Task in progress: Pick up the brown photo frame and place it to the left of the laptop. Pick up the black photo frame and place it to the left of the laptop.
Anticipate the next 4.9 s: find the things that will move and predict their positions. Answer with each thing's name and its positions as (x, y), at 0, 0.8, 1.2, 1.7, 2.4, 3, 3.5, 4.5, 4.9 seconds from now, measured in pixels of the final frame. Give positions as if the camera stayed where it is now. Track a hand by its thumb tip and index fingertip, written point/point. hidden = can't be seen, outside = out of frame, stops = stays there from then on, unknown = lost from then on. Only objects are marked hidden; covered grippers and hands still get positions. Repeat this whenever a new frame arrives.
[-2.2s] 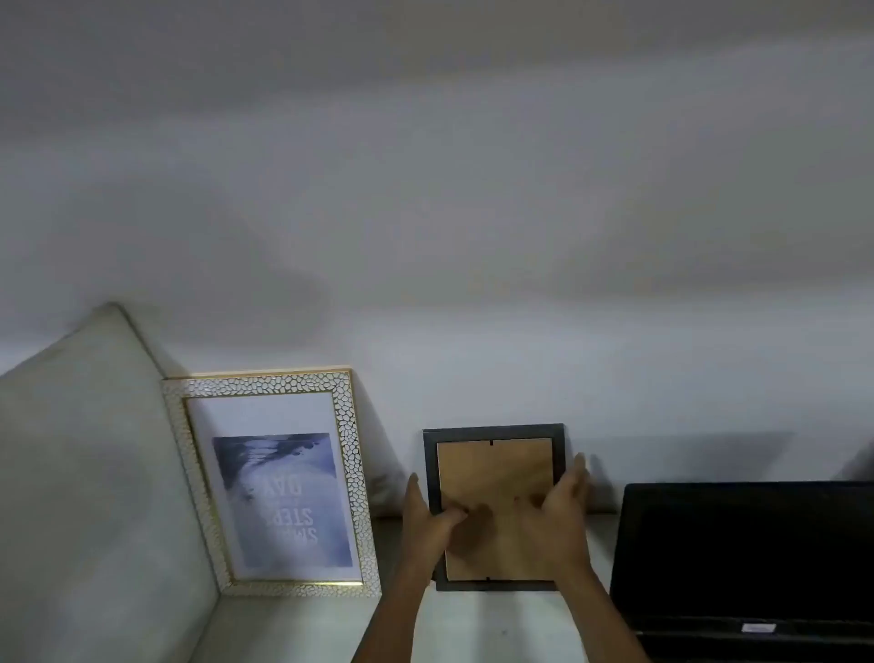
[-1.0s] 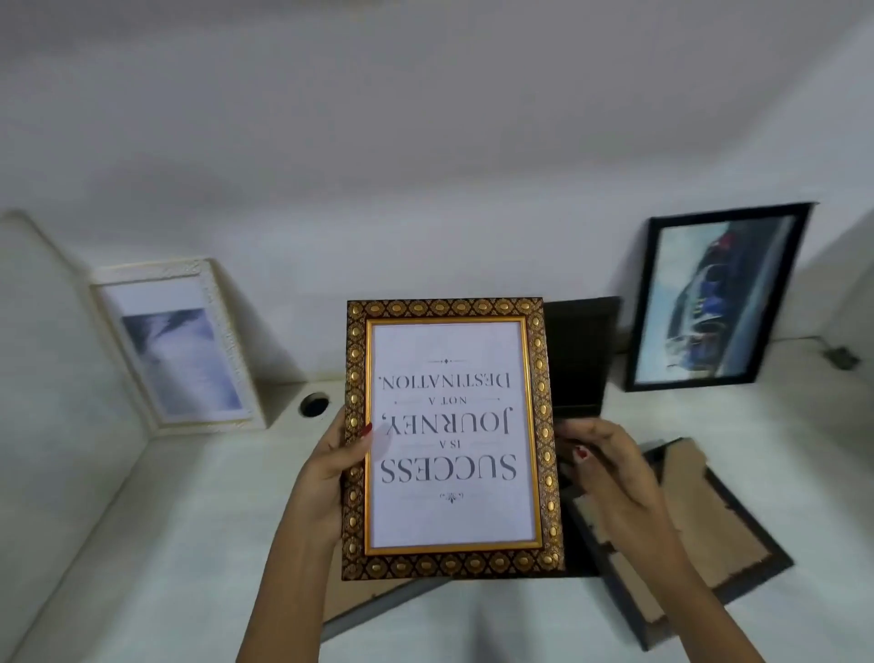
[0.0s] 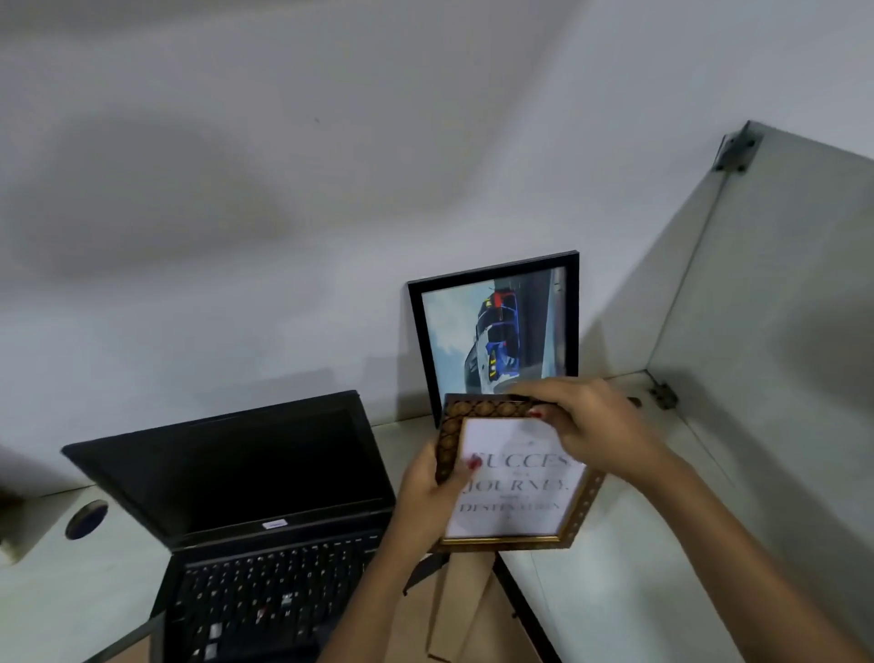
gold-brown "Success" photo frame: (516, 476) (461, 426) (447, 395) stops
black car photo frame: (498, 344) (591, 369) (630, 405) (591, 405) (573, 408) (131, 520) outside outside (24, 535)
left hand: (481, 461)/(467, 433) (418, 416)/(416, 411) (407, 370)/(393, 374) (411, 370)/(395, 371) (494, 480)/(474, 445) outside outside outside outside
right hand: (534, 412)/(503, 394) (651, 385)/(649, 373) (705, 407)/(700, 397) (662, 411)/(658, 389) (686, 425)/(697, 417) (139, 619)/(114, 605) outside outside outside

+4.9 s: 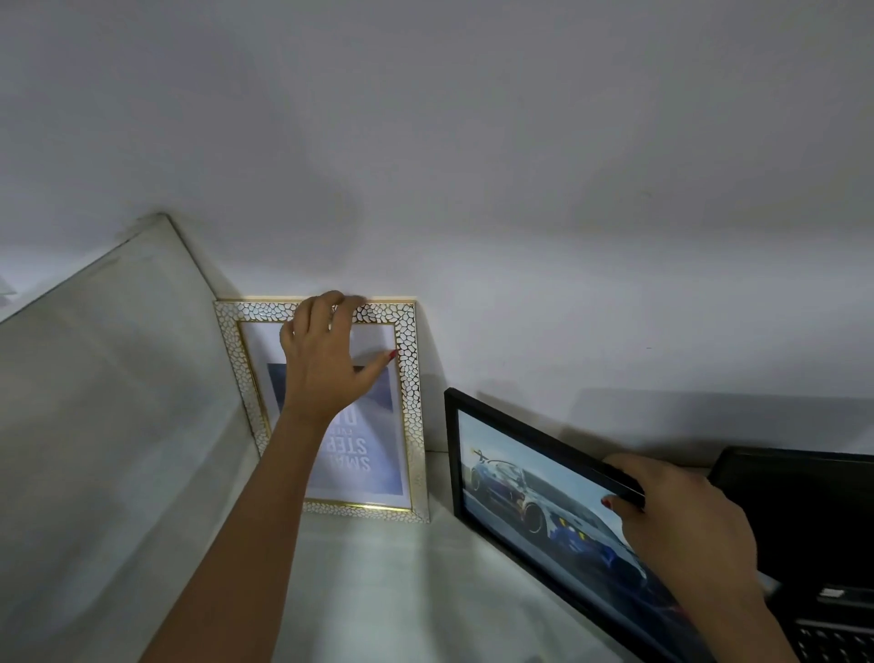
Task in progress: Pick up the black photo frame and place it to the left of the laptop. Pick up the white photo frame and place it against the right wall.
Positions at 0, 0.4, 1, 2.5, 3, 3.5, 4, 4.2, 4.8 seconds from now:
black car photo frame: (574, 526) (538, 485) (469, 440) (455, 434) stops
white "Small Steps" photo frame: (332, 413) (313, 442) (305, 455) (759, 587) outside outside outside outside outside
left hand: (399, 347)/(362, 306) (386, 389)/(330, 364) (378, 404)/(323, 385) (661, 633)/(683, 636) outside outside outside outside outside
right hand: (603, 488)/(595, 451) (567, 452)/(559, 424) (483, 387)/(486, 372) outside unknown

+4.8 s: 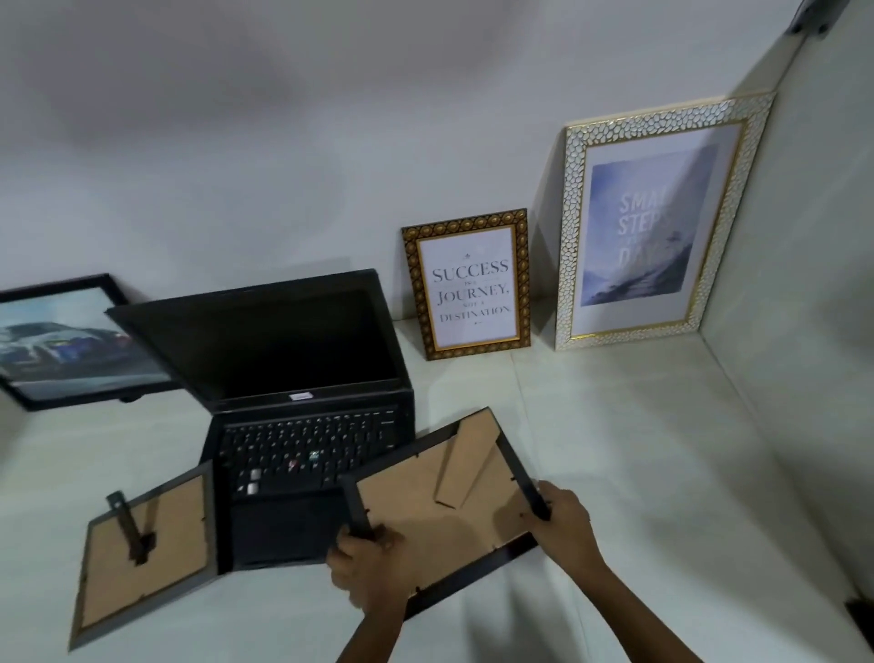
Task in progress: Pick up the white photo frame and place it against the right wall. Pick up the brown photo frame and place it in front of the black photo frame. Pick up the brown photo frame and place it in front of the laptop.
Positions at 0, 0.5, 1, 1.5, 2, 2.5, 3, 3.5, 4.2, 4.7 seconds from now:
brown "Stay Focused" photo frame: (441, 509) (401, 491) (206, 454) (74, 464) (60, 474) (87, 469) (75, 463) stops
brown "Great Things" photo frame: (146, 554) (146, 554) (146, 554) (146, 554) (146, 554) (146, 554) (145, 551) (148, 531) (492, 475) (553, 446)
left hand: (390, 536)/(359, 534) (309, 537)/(312, 540) outside/(11, 523) outside outside outside (23, 585)/(20, 578) (63, 559)/(83, 539) (407, 398)/(432, 401) (497, 427)/(494, 400)
right hand: (521, 514)/(520, 493) (452, 485)/(455, 472) (161, 437)/(158, 427) (8, 465)/(49, 450) outside/(62, 456) (22, 479)/(71, 429) (172, 535)/(201, 492) (161, 579)/(176, 527) (576, 469)/(573, 470) (630, 444)/(632, 442)

